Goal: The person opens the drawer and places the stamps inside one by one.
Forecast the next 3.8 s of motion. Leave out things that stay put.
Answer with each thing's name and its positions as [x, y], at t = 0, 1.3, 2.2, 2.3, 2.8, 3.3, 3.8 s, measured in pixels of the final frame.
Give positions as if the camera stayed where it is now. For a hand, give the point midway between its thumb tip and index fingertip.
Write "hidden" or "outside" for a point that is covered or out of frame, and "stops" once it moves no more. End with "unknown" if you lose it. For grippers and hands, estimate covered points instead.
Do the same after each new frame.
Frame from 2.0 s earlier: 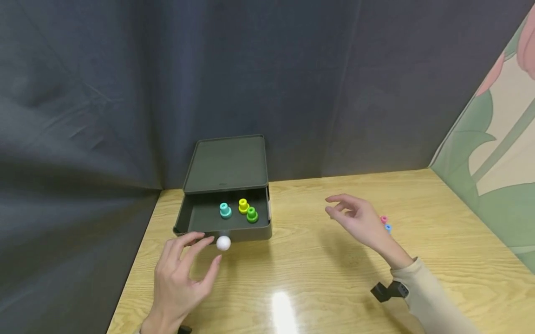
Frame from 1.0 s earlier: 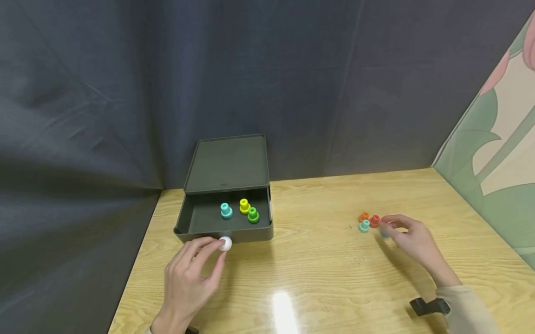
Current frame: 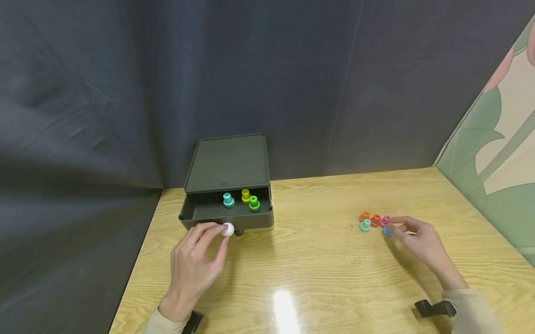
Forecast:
dark green drawer with white knob: [227, 212] [228, 200] stops
blue stamp: [387, 232] [388, 230] [387, 229] [387, 229] [388, 226] [385, 224] [382, 222]
left hand: [232, 233] [232, 211] [239, 217] [240, 218] [241, 223] [240, 225] [240, 231]

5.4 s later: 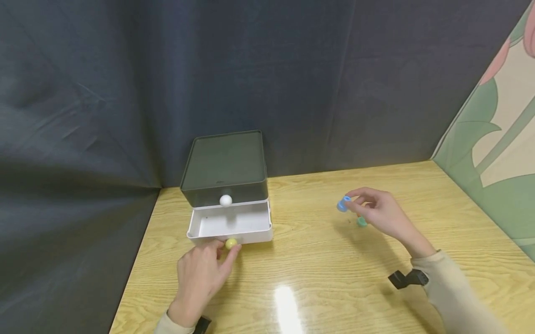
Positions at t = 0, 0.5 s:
blue stamp: [344, 203] [329, 201]
left hand: [237, 249] [206, 221]
right hand: [351, 201] [335, 199]

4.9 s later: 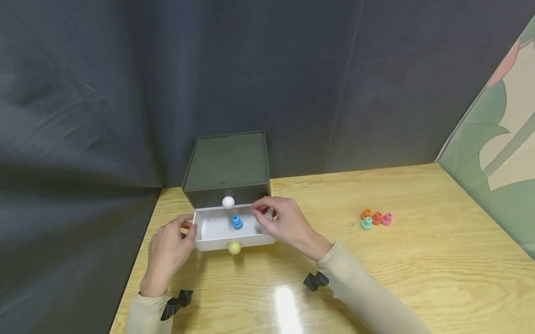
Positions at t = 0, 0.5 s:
right hand: [259, 213] [290, 209]

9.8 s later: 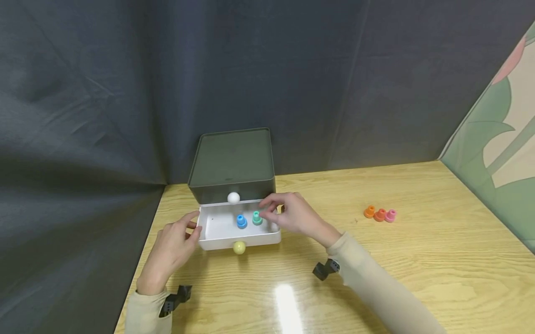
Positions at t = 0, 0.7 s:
right hand: [266, 213] [283, 208]

